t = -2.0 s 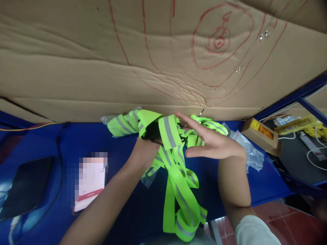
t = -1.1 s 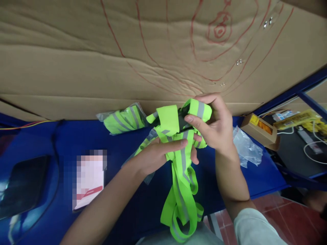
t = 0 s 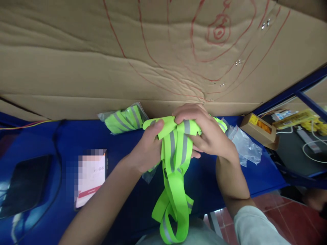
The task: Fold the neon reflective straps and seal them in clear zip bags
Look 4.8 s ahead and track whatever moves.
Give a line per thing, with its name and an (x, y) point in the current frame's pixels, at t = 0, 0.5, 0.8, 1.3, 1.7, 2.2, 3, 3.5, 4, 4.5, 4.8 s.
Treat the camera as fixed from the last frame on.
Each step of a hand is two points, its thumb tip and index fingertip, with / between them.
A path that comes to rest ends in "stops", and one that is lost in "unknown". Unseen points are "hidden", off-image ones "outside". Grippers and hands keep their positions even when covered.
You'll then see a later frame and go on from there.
neon reflective strap: (175, 142) (174, 137) (177, 136) (166, 143) (170, 129) (178, 127) (164, 129) (180, 125) (163, 134) (170, 121) (175, 118)
left hand: (164, 116)/(189, 129) (175, 145)/(186, 132) (181, 135)/(188, 135) (172, 116)/(176, 118) (182, 136)/(179, 128) (194, 149)/(192, 139) (176, 139)/(170, 108) (193, 140)/(194, 133) (163, 108)/(174, 113) (182, 133)/(177, 118) (180, 121)/(183, 119)
right hand: (184, 135)/(170, 124) (174, 139)/(174, 124) (174, 131)/(179, 116) (177, 139)/(157, 126) (175, 139)/(174, 114) unknown

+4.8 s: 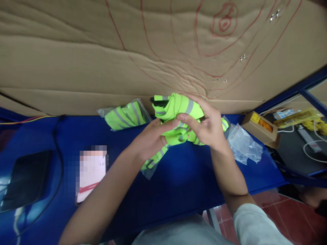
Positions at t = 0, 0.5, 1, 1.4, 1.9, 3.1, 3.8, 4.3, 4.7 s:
neon reflective strap: (177, 114) (154, 111) (166, 110) (176, 122) (190, 150) (179, 163) (176, 161) (180, 163) (182, 160)
clear zip bag: (245, 143) (245, 143) (245, 143) (245, 143) (250, 132) (179, 132) (177, 135) (185, 159) (184, 148)
left hand: (182, 118)/(184, 116) (164, 108)/(163, 103) (170, 112)/(168, 106) (188, 137)/(178, 112) (194, 158)/(190, 139) (186, 173)/(181, 152) (184, 164)/(177, 154) (179, 167)/(180, 155) (183, 167)/(181, 154)
right hand: (178, 118)/(177, 97) (173, 126)/(165, 102) (166, 122)/(170, 98) (187, 137)/(184, 110) (241, 139)/(241, 139) (192, 153)/(186, 151) (188, 162)/(182, 162) (195, 164)/(189, 147) (187, 169)/(184, 153)

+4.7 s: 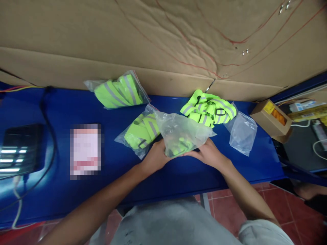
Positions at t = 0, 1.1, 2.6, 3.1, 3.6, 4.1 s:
neon reflective strap: (180, 146) (171, 129) (172, 151) (171, 154) stops
clear zip bag: (183, 133) (163, 114) (172, 146) (169, 152) stops
left hand: (180, 153)/(179, 140) (171, 137)/(177, 134) (169, 143)/(163, 131) (162, 135)/(173, 136) (167, 138)/(173, 135) (161, 133)/(170, 132)
right hand: (184, 155)/(183, 139) (175, 146)/(179, 122) (185, 146)/(182, 131) (184, 134)/(185, 141) (187, 135)/(188, 139) (186, 136)/(186, 138)

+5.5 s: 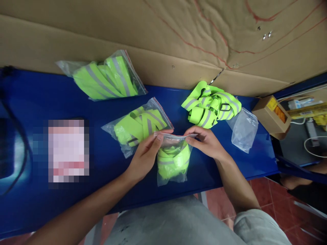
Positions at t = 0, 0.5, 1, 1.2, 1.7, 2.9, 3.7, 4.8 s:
neon reflective strap: (173, 161) (175, 163) (177, 169) (177, 170) (178, 174) (173, 167) (182, 94) (173, 99)
clear zip bag: (173, 159) (175, 161) (176, 165) (176, 167) (177, 170) (173, 164) (184, 90) (175, 101)
clear zip bag: (245, 130) (245, 130) (245, 130) (245, 130) (245, 130) (245, 130) (245, 130) (234, 138)
left hand: (164, 135)/(173, 133) (164, 135)/(173, 130) (170, 141)/(177, 134) (172, 143)/(178, 135) (175, 148)/(181, 138) (164, 141)/(165, 143) (143, 138)/(136, 116) (175, 156)/(180, 156)
right hand: (185, 140)/(184, 138) (182, 143)/(183, 141) (182, 146)/(184, 146) (181, 147)/(182, 147) (182, 151)/(181, 150) (181, 150)/(185, 149) (186, 118)/(178, 116) (240, 123)/(243, 117)

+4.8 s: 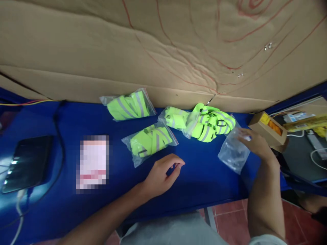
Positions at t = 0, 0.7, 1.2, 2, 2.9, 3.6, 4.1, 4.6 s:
clear zip bag: (235, 151) (171, 188) (172, 181) (171, 208) stops
neon reflective strap: (205, 124) (205, 124) (205, 124) (211, 136) (198, 151) (223, 162) (209, 153) (208, 152)
left hand: (180, 165)/(185, 166) (188, 179)/(178, 147) (179, 162)/(177, 145) (200, 154)/(197, 147) (180, 137)/(194, 138) (234, 175)/(230, 148) (199, 151)/(206, 131) (204, 153)/(208, 148)
right hand: (238, 137)/(241, 132) (195, 173)/(178, 164) (229, 129)/(226, 123) (212, 137)/(212, 126) (198, 162)/(204, 153) (226, 168)/(225, 171) (215, 156)/(217, 140) (217, 154)/(215, 139)

